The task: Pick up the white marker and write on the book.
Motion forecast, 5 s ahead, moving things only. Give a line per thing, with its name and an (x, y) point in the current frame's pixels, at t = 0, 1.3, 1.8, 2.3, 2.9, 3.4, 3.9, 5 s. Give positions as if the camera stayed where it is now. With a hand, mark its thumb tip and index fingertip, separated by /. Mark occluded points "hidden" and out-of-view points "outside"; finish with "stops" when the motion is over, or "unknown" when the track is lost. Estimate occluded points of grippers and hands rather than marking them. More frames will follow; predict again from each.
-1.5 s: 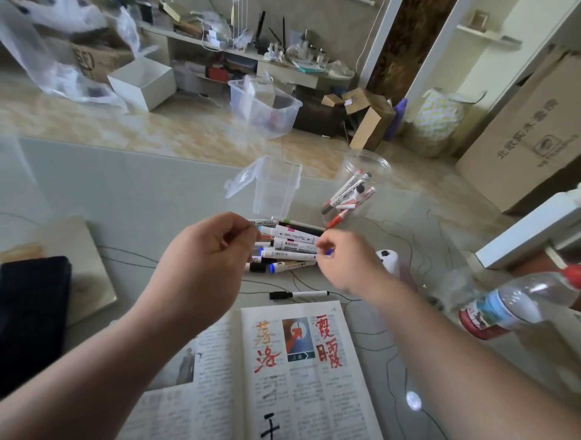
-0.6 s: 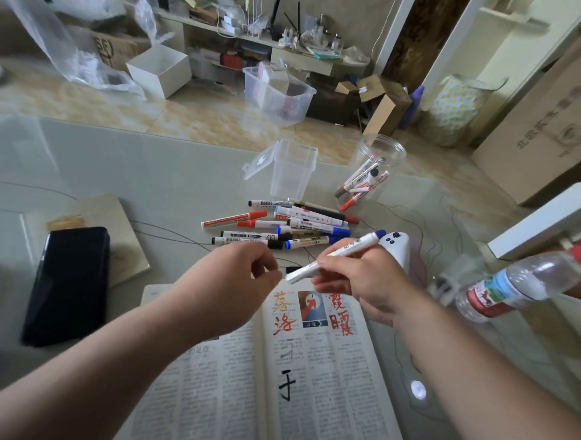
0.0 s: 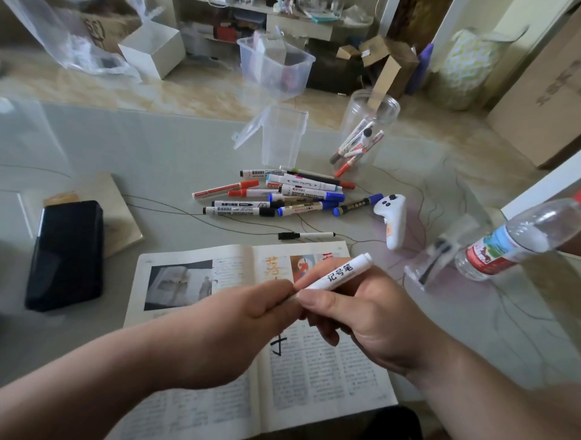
white marker: (334, 277) (340, 283) (337, 289) (332, 293) (342, 282) (344, 280) (341, 284) (343, 300)
left hand: (309, 296)/(304, 317) (286, 360)/(282, 266) (284, 364)/(282, 266) (284, 363)/(282, 268) (285, 363)/(282, 267) (285, 364)/(282, 268) (284, 365)/(283, 269) (332, 375)/(335, 264)
right hand: (302, 294)/(297, 294) (310, 296)/(317, 296) (306, 299)/(316, 302) (300, 308)/(308, 310) (313, 294)/(322, 298) (314, 294)/(324, 297) (317, 302)/(327, 303) (304, 319)/(304, 317)

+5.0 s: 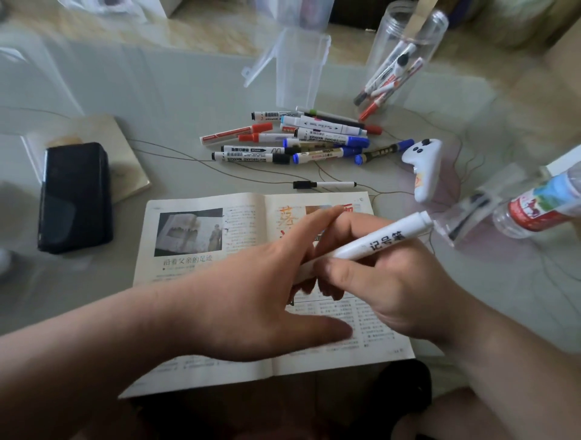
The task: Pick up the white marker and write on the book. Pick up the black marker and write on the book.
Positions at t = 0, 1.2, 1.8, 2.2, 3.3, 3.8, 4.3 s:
white marker: (365, 246) (316, 280) outside outside hidden hidden hidden
thin white marker with black cap: (325, 185) (325, 185) (325, 185) (325, 185) (325, 185) (325, 185) (312, 180)
left hand: (347, 326)/(357, 206) (274, 184)/(272, 236) outside outside (489, 251)/(453, 293) (281, 178)/(270, 194) (274, 186)/(266, 192)
right hand: (318, 267)/(318, 264) (326, 286)/(334, 285) outside outside (572, 259)/outside (335, 185)/(331, 191) (326, 181)/(322, 181)

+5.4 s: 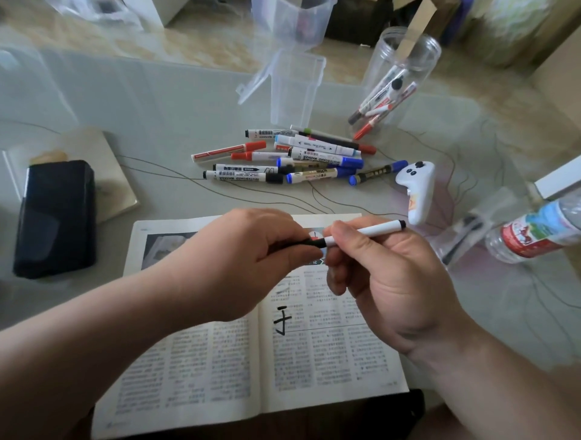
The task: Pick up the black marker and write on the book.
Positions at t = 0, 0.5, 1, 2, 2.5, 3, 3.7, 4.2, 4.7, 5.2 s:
thin white marker with black cap: (354, 234) (363, 235) (332, 265) (328, 268) (328, 269) (328, 268) (328, 272) (328, 273) (335, 265) (334, 272)
left hand: (319, 244)/(304, 260) (275, 242)/(274, 252) (284, 291)/(287, 286) (281, 285)/(284, 277) (281, 282)/(281, 279) stops
right hand: (331, 227)/(326, 242) (341, 236)/(340, 249) (317, 271)/(321, 274) (312, 272)/(315, 275) (313, 271)/(315, 275) (312, 272)/(315, 276) (312, 275)/(314, 278) (311, 278)/(312, 281) (320, 269)/(322, 274) (319, 279)/(321, 284)

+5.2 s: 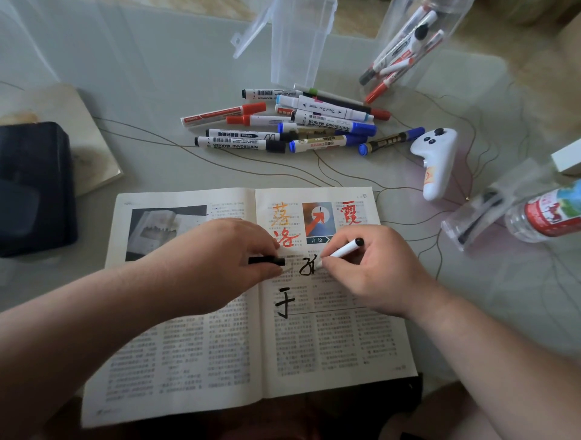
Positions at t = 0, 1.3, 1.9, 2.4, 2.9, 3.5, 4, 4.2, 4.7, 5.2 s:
thin white marker with black cap: (341, 251) (345, 247) (351, 235) (352, 234) (342, 241) (345, 243) (323, 240) (325, 249) (335, 216) (339, 255)
left hand: (283, 262)/(281, 259) (285, 263)/(284, 259) (292, 268)/(294, 260) (300, 261)/(308, 256) (305, 260)/(310, 260) (309, 256)/(309, 275) (303, 250)/(293, 262) (311, 262)/(295, 266) (317, 178)/(308, 203) (299, 135)/(257, 218)
right hand: (325, 259)/(327, 264) (328, 255)/(331, 260) (337, 229)/(336, 241) (340, 238)/(339, 239) (334, 244)/(330, 244) (335, 250)/(327, 247) (318, 234)/(321, 252) (311, 240)/(327, 249) (341, 211)/(334, 205) (341, 212)/(347, 226)

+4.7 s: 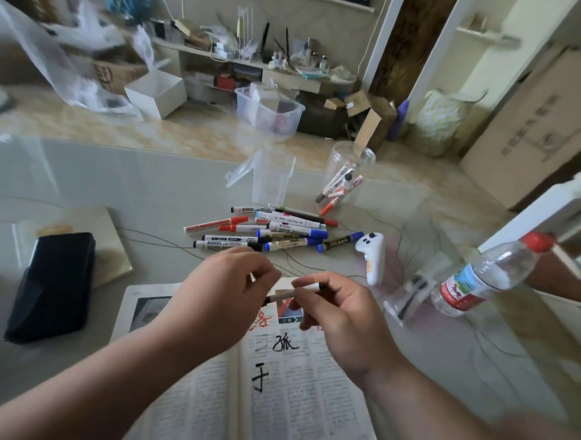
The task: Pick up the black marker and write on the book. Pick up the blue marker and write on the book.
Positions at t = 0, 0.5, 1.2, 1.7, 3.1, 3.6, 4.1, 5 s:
thin white marker with black cap: (292, 293) (297, 305) (296, 282) (297, 281) (272, 188) stops
blue-capped marker with gold label: (291, 243) (291, 243) (291, 243) (291, 243) (291, 243) (284, 252) (310, 243) (322, 305)
left hand: (280, 269)/(275, 285) (268, 247)/(244, 294) (266, 285)/(269, 307) (269, 296)/(261, 293) (202, 191)/(193, 222) (198, 189)/(190, 220) (240, 263)/(233, 267) (299, 325)/(302, 351)
right hand: (296, 290)/(292, 286) (292, 288)/(297, 297) (317, 268)/(301, 271) (306, 270)/(302, 272) (283, 226)/(278, 226) (289, 247)/(278, 245) (300, 234)/(294, 242) (298, 322)/(295, 329)

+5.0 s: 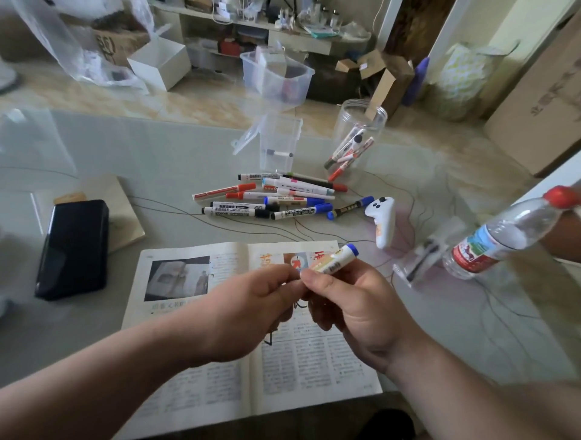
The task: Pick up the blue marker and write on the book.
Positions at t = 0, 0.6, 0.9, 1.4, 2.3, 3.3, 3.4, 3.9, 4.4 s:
blue-capped marker with gold label: (329, 264) (361, 280) (329, 302) (321, 312) (329, 312) (334, 304) (333, 304) (334, 305) (340, 294)
left hand: (304, 279)/(307, 303) (274, 239)/(286, 262) (282, 246)/(294, 270) (287, 262)/(285, 288) (289, 268)/(286, 275) (291, 270)/(287, 275) (290, 271)/(287, 276) (257, 294)/(274, 276) (251, 308)/(272, 282)
right hand: (303, 275)/(300, 283) (335, 270)/(352, 280) (299, 310)/(302, 306) (293, 318)/(302, 317) (301, 322)/(312, 322) (304, 312)/(317, 313) (303, 317)/(316, 318) (308, 319)/(321, 318) (306, 310)/(318, 311)

